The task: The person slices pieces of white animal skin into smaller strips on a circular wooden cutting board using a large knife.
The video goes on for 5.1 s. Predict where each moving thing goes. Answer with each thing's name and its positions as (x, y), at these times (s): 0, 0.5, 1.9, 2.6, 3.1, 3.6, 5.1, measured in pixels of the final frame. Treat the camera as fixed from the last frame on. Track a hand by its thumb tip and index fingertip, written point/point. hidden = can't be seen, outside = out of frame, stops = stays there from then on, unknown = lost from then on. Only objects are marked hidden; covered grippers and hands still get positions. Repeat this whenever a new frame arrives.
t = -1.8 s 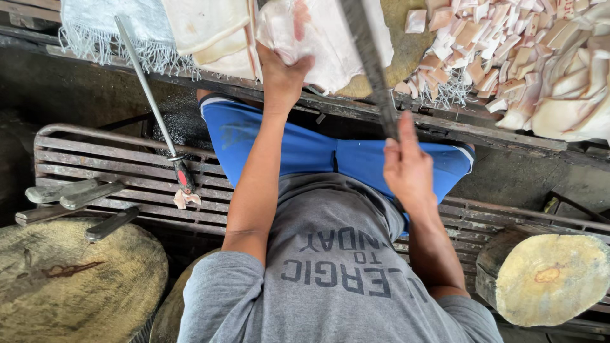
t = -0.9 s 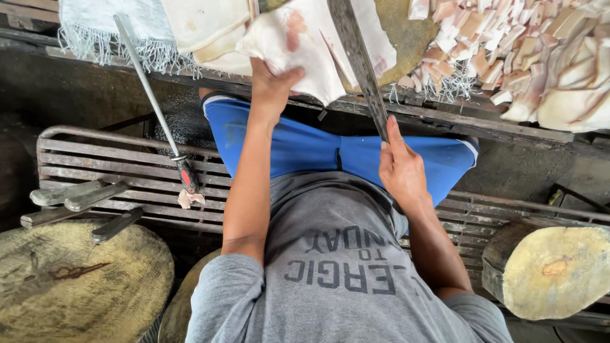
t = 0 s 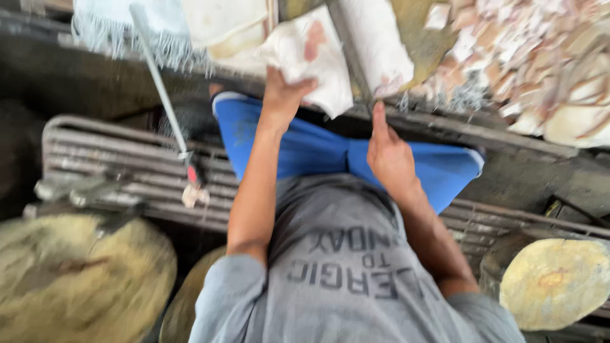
large long-bladed knife: (355, 63) (426, 68) (424, 94) (479, 85) (517, 70) (552, 70) (449, 88)
white skin piece with red patch: (313, 59) (308, 63) (335, 41) (296, 4) stops
oblong white skin piece: (381, 46) (381, 46) (381, 46) (381, 46) (381, 46) (381, 46) (374, 70)
left hand: (312, 83)/(290, 56) (309, 86)/(290, 68) (322, 50)/(316, 14) (454, 72)/outside (480, 32)/outside unknown
right hand: (379, 136)/(385, 108) (415, 142)/(442, 117) (415, 154)/(436, 126) (445, 146)/(474, 125) (476, 123)/(510, 106) (498, 127)/(535, 110) (428, 144)/(457, 116)

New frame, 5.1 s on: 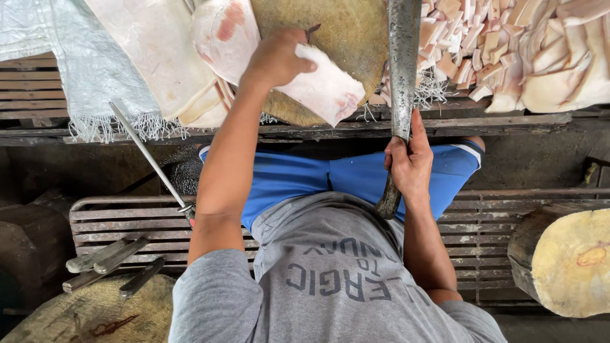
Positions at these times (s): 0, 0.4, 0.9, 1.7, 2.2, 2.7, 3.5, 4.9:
large long-bladed knife: (402, 84) (377, 84) (352, 84) (369, 81) (355, 84) (330, 80) (361, 79) (400, 80)
oblong white skin piece: (324, 86) (314, 89) (308, 95) (317, 87) (317, 84) (307, 87) (316, 80) (352, 45)
left hand: (314, 67)/(301, 43) (290, 87)/(277, 79) (294, 95)/(282, 81) (301, 90)/(289, 74) (297, 93)/(282, 75) (294, 96)/(281, 77) (309, 81)/(295, 62) (328, 84)/(372, 34)
right hand: (397, 140)/(418, 108) (388, 146)/(399, 114) (378, 147)/(383, 117) (386, 148)/(393, 116) (385, 152)/(392, 121) (372, 161)/(369, 128) (381, 142)/(385, 111) (393, 136)/(413, 105)

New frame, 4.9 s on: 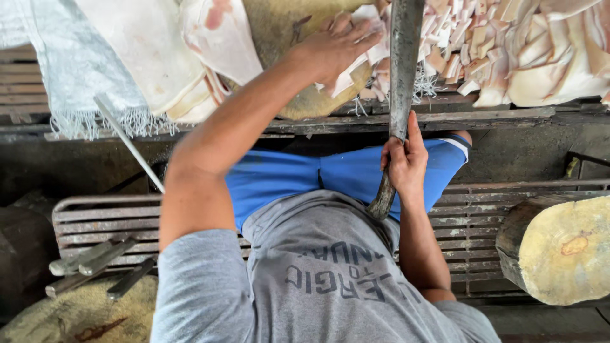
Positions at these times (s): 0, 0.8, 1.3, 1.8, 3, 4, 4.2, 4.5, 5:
large long-bladed knife: (401, 86) (397, 81) (390, 73) (358, 77) (360, 74) (365, 81) (339, 79) (345, 81) (337, 67)
white skin piece with red patch: (221, 36) (221, 36) (221, 36) (221, 36) (313, 90) (307, 91) (310, 88) (310, 89) (308, 74)
oblong white skin piece: (357, 52) (352, 68) (256, 2) (236, 39) stops
left hand: (329, 89)/(373, 39) (331, 68)/(339, 58) (278, 15)/outside (214, 27)/(215, 19) (296, 95)/(287, 84) (297, 97)/(287, 84) (304, 99)/(289, 83) (302, 101)/(285, 82) (303, 97)/(291, 74)
right hand: (394, 141)/(414, 110) (390, 139)/(410, 109) (385, 135)/(404, 101) (362, 134)/(375, 101) (381, 146)/(386, 115) (381, 147)/(389, 117) (369, 151)/(370, 122) (375, 150)/(380, 119) (369, 149)/(370, 117)

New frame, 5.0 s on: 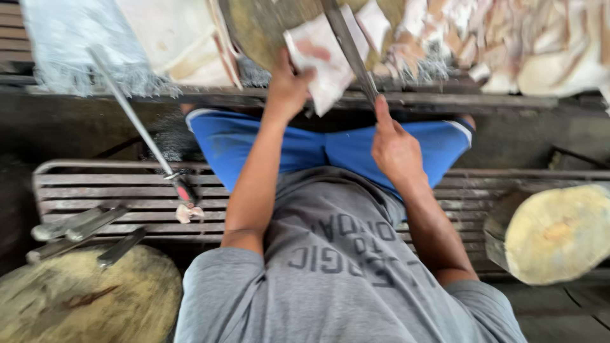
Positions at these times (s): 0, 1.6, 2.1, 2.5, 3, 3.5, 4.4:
large long-bladed knife: (352, 55) (362, 69) (368, 70) (346, 62) (478, 73) (381, 82) (403, 78)
white skin piece with red patch: (322, 60) (308, 78) (330, 64) (334, 60) (341, 56) (341, 70) (351, 52)
right hand: (378, 140)/(382, 107) (368, 128)/(379, 92) (376, 130)/(387, 99) (373, 138)/(377, 106) (433, 135)/(473, 114) (385, 131)/(396, 97) (398, 131)/(416, 100)

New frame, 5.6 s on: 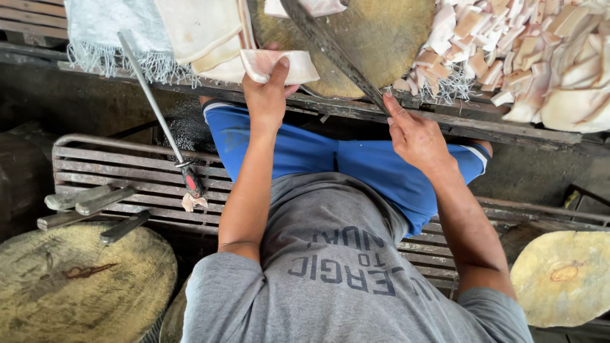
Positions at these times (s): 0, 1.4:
large long-bladed knife: (345, 62) (505, 83)
white skin piece with red patch: (280, 66) (362, 62)
left hand: (285, 59)/(277, 46) (341, 86)/(331, 49)
right hand: (392, 122)/(387, 91) (462, 145)/(504, 130)

